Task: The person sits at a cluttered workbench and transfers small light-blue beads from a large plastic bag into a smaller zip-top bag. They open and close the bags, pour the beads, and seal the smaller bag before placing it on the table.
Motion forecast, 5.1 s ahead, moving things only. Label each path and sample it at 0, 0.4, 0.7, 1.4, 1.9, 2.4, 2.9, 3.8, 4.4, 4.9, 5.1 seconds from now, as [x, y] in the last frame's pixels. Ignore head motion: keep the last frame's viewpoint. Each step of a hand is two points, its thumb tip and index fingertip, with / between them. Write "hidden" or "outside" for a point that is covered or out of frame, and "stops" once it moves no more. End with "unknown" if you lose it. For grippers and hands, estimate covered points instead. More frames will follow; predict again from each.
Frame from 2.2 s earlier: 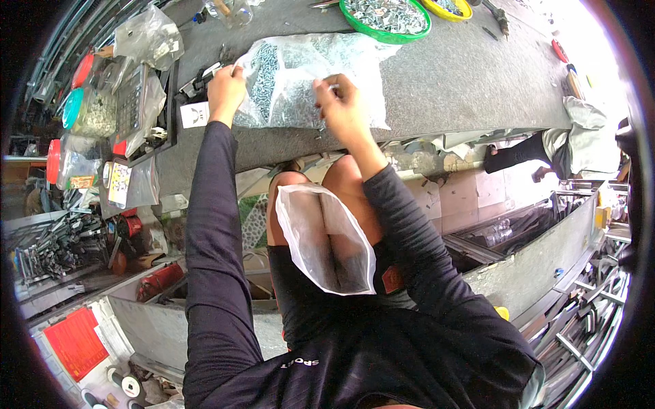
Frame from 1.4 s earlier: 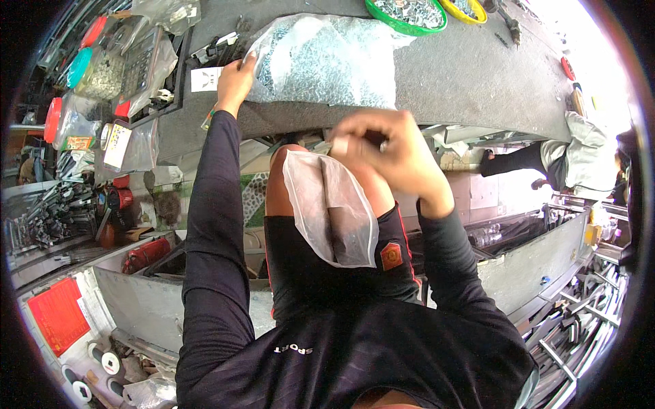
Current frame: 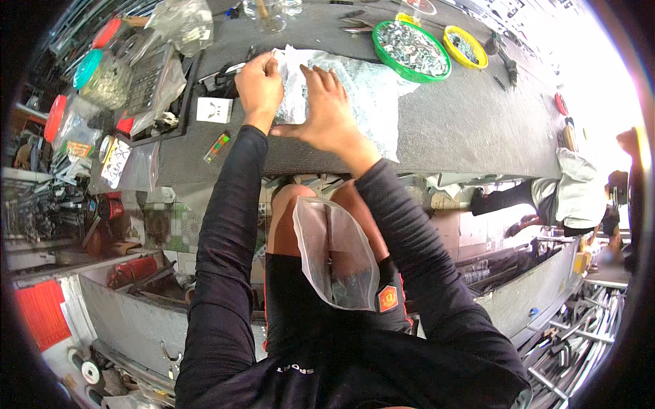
large plastic bag of light-blue pieces: [353, 102] [374, 111] [373, 110] [364, 103] [355, 104] [373, 102] [403, 114] [356, 102] [357, 103] [354, 101] [349, 101]
left hand: [273, 59]/[273, 56] [343, 29]/[340, 33] [344, 30]/[338, 28] [312, 5]/[308, 12] [298, 24]/[298, 31] [342, 3]/[335, 8] [383, 54]/[387, 28] [311, 62]/[310, 52] [274, 30]/[291, 26] outside/[287, 13] outside/[280, 12]
right hand: [282, 127]/[308, 65] [305, 75]/[344, 43] [292, 81]/[344, 43] [282, 70]/[325, 21] [274, 88]/[309, 42] [297, 56]/[345, 18] [391, 32]/[372, 48] [284, 64]/[313, 29] [304, 82]/[314, 71] [299, 80]/[304, 74] [297, 78]/[301, 74]

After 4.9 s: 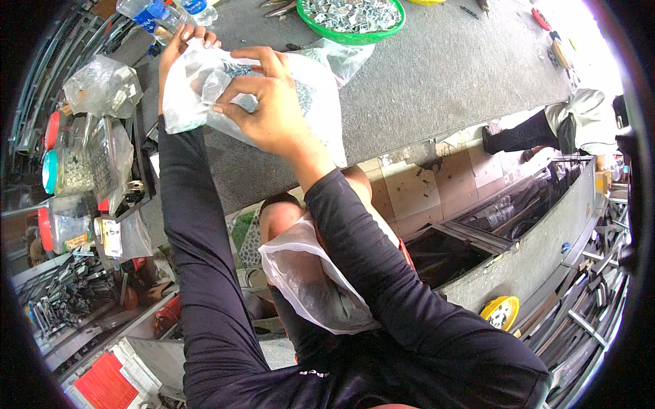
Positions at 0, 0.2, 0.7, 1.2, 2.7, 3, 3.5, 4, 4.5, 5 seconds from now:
large plastic bag of light-blue pieces: [297, 100] [294, 99] [282, 108] [303, 110] [260, 113] [260, 110] [249, 92] [200, 92] [228, 93] [202, 96]
left hand: [176, 24]/[185, 38] [181, 18]/[184, 36] [178, 13]/[194, 24] [186, 50]/[206, 43] [164, 150]/[188, 106] [167, 135]/[184, 108] [180, 83]/[195, 68] [125, 66]/[155, 50] [151, 73]/[169, 59] [165, 60]/[174, 54]
right hand: [223, 108]/[224, 101] [217, 110]/[220, 103] [178, 127]/[201, 100] [221, 52]/[223, 76] [280, 54]/[302, 68] [264, 48]/[293, 26] [200, 28]/[216, 36] outside outside/[241, 4] [213, 20]/outside

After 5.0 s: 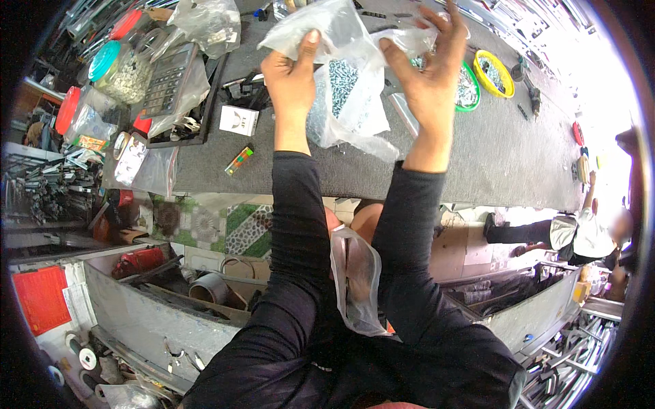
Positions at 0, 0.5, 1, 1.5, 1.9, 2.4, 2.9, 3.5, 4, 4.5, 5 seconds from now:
large plastic bag of light-blue pieces: [346, 87] [335, 96] [358, 88] [347, 93] [339, 101] stops
left hand: [316, 35]/[317, 34] [373, 71]/[343, 36] [359, 76]/[339, 65] [340, 68]/[319, 45] [307, 177]/[289, 168] [217, 369]/[213, 368] [222, 385]/[216, 384] [187, 363]/[183, 362] [177, 363]/[177, 364] [178, 366]/[177, 370] [213, 308]/[200, 304]
right hand: [388, 40]/[437, 4] [347, 28]/[349, 10] [410, 119]/[436, 69] [367, 136]/[382, 118] [455, 294]/[451, 290] [454, 191]/[444, 179] [393, 219]/[390, 210] [390, 231]/[392, 222] [400, 248]/[399, 244] [394, 249]/[395, 245] [322, 307]/[314, 291]

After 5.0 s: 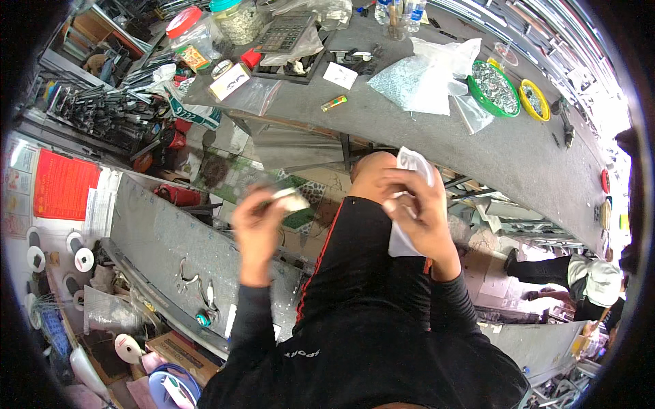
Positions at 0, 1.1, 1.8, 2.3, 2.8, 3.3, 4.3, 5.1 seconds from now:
large plastic bag of light-blue pieces: [422, 78] [409, 79] [411, 79] [414, 77] [408, 75] [411, 75] [413, 79] [425, 71]
small knife with pale handle: [289, 199] [455, 73] [427, 50] [448, 59] [432, 51] [428, 40] hidden [493, 151]
left hand: [274, 207]/[265, 199] [426, 25]/[434, 23] [425, 26]/[435, 25] [410, 16]/[417, 8] [403, 8]/outside [400, 4]/outside outside [475, 100]/[470, 82]
right hand: [393, 198]/[392, 179] [452, 77]/[443, 83] [422, 54]/[419, 63] [444, 61]/[440, 68] [426, 52]/[420, 60] [423, 44]/[418, 56] [412, 44]/[409, 37] [491, 152]/[493, 154]

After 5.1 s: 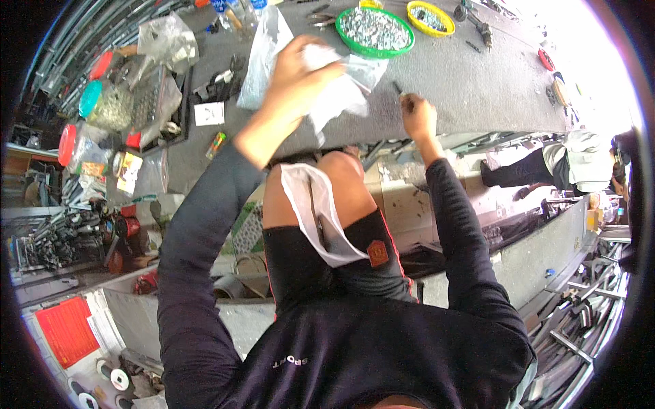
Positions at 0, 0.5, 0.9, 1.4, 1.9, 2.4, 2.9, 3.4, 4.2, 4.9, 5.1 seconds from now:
large plastic bag of light-blue pieces: [264, 63] [264, 63] [264, 63] [264, 63] [263, 79] [270, 80] [273, 75] [273, 80] [301, 93] [319, 90] [312, 79]
smaller zip-top bag: [317, 215] [317, 215] [328, 211] [309, 202] [294, 196] [286, 206] [289, 227] [292, 249] [283, 239] [286, 228] [286, 228]
small knife with pale handle: [403, 96] [429, 101] stops
crumpled strip of clear plastic: [333, 90] [330, 93] [358, 80] [397, 75] stops
left hand: [337, 70]/[325, 51] [338, 128]/[274, 85] [314, 212]/[308, 219] [296, 201]/[304, 217] [282, 198]/[280, 208] [268, 204]/[259, 211] [266, 217]/[257, 225] [264, 233]/[261, 240] [262, 223]/[259, 237] [316, 81]/[303, 34] [303, 103]/[271, 79]
right hand: [401, 98]/[405, 99] [349, 111]/[373, 84] [372, 97]/[380, 98] [310, 124]/[346, 79] [292, 87]/[315, 82] [295, 88]/[310, 88] [297, 93]/[316, 89] [310, 81]/[310, 92] [354, 72]/[360, 74] [335, 81]/[341, 86] [332, 78]/[341, 78]

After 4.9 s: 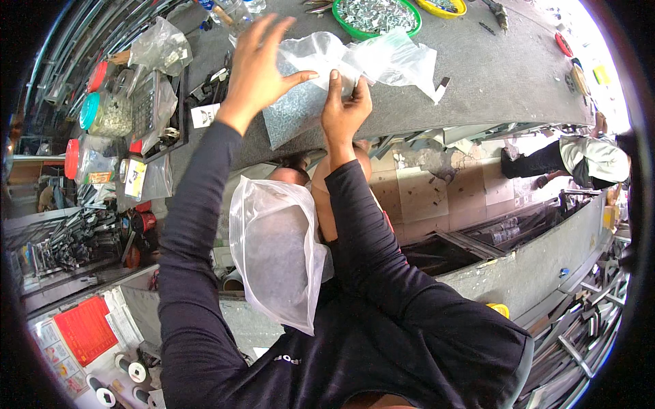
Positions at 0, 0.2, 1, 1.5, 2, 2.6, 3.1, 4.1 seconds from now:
large plastic bag of light-blue pieces: [305, 92] [297, 80] [291, 84] [324, 74] [479, 243] [491, 299] [485, 315] [475, 382]
smaller zip-top bag: [278, 251] [278, 251] [278, 251] [278, 251] [278, 251] [278, 251] [291, 260] [381, 342]
left hand: [310, 76]/[290, 27] [299, 100]/[262, 77] [299, 118]/[276, 98] [270, 134]/[295, 93] [352, 396]/[278, 229] [325, 313]/[295, 288] [257, 243]/[250, 224] [369, 322]/[381, 308]
right hand: [332, 74]/[340, 79] [327, 72]/[338, 70] [346, 57]/[336, 73] [469, 46]/[426, 75] unknown

